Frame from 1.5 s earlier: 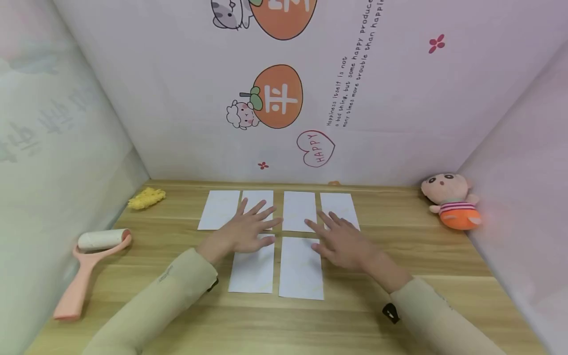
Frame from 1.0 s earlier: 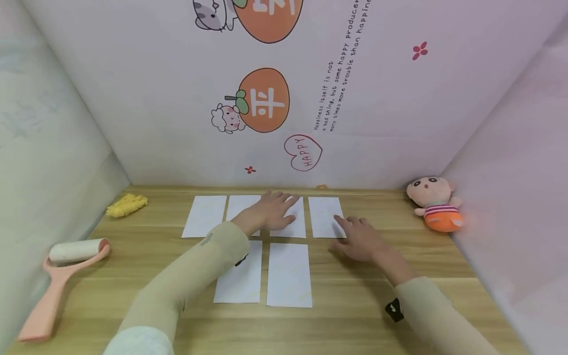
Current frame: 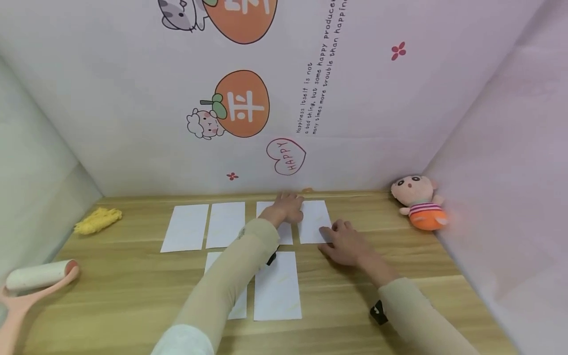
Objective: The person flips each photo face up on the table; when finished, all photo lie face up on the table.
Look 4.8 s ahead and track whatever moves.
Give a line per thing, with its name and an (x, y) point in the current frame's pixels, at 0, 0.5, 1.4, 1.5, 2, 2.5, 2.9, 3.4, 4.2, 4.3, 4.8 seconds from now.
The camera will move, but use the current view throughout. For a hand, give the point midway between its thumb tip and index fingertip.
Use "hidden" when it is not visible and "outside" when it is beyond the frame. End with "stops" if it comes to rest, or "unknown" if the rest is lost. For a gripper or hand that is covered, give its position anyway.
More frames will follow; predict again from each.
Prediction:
left hand: (307, 205) (311, 210) (309, 212) (309, 212) (313, 205) (318, 202) (323, 190) (319, 185) (310, 195) (311, 197) (314, 209)
right hand: (326, 238) (326, 237) (328, 236) (331, 234) (332, 234) (336, 230) (335, 222) (329, 219) (321, 230) (320, 233) (323, 240)

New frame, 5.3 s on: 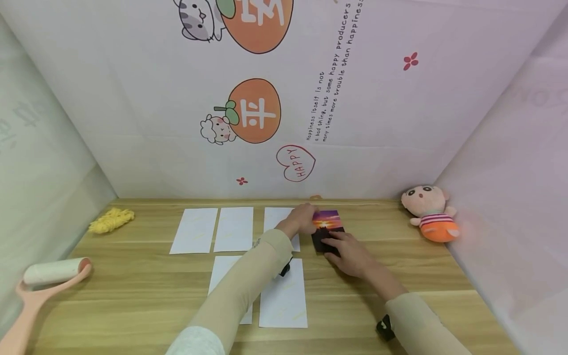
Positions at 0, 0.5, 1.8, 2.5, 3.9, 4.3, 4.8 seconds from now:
left hand: (322, 220) (322, 222) (290, 213) (284, 216) (289, 210) (295, 204) (295, 196)
right hand: (330, 248) (330, 247) (313, 235) (296, 242) (296, 244) (297, 241) (296, 233)

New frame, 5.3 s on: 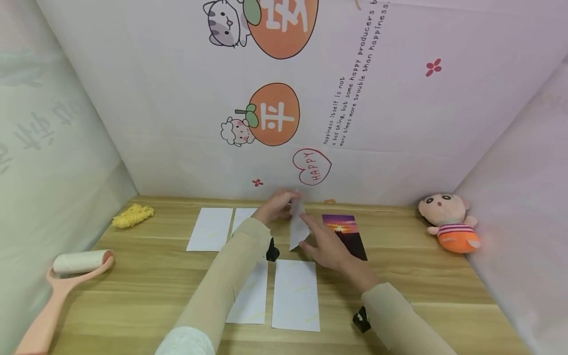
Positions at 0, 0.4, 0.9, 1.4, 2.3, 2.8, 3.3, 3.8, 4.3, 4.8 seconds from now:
left hand: (305, 196) (299, 194) (291, 202) (292, 205) (294, 222) (294, 221) (295, 220) (298, 221) (282, 218) (256, 217)
right hand: (305, 229) (304, 224) (298, 228) (296, 237) (295, 245) (294, 245) (293, 244) (295, 243) (287, 238) (269, 243)

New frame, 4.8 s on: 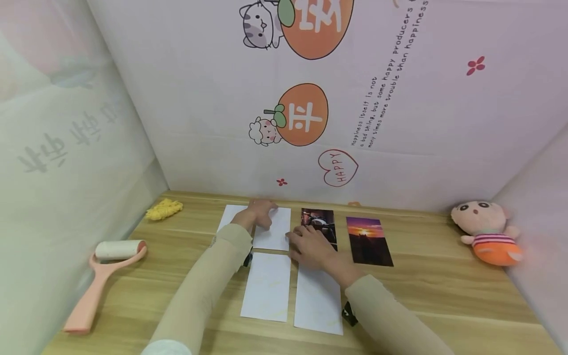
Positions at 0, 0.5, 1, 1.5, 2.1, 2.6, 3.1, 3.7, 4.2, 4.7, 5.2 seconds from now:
photo of man in black: (272, 229) (272, 229) (272, 229) (275, 228) (275, 227) (277, 228) (278, 222) (282, 218) (282, 216) (277, 214) (276, 220)
left hand: (279, 216) (280, 217) (280, 215) (280, 216) (282, 213) (292, 207) (288, 196) (287, 191) (284, 189) (282, 198) (276, 200)
right hand: (293, 243) (291, 244) (291, 243) (291, 244) (291, 245) (292, 245) (290, 238) (288, 231) (290, 222) (285, 233) (283, 238)

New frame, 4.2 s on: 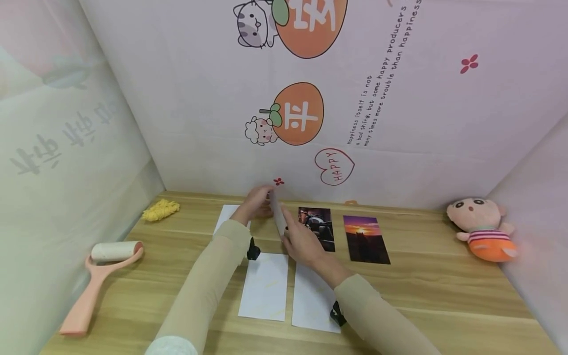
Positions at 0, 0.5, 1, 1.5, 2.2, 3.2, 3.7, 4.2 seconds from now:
photo of man in black: (279, 215) (274, 213) (273, 219) (275, 225) stops
left hand: (281, 189) (279, 198) (273, 199) (276, 212) (277, 215) (279, 217) (259, 204) (242, 210)
right hand: (287, 221) (282, 232) (280, 238) (281, 243) (281, 244) (279, 242) (265, 241) (243, 246)

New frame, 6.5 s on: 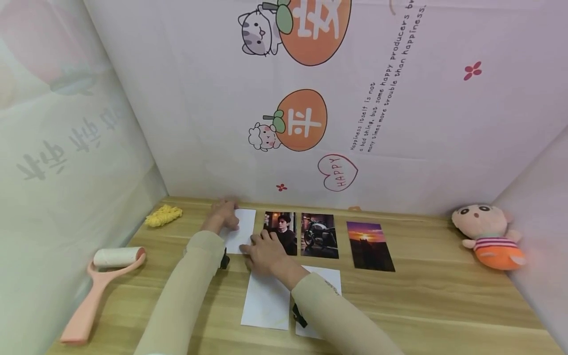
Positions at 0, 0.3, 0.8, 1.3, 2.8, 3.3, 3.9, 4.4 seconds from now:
close-up portrait photo: (237, 231) (237, 231) (237, 230) (236, 225) (236, 216) (240, 220) (237, 229) (239, 229)
left hand: (243, 217) (242, 216) (250, 207) (247, 204) (233, 198) (234, 196) (233, 205) (234, 215)
right hand: (247, 253) (247, 252) (248, 253) (248, 249) (252, 222) (246, 230) (241, 250) (241, 250)

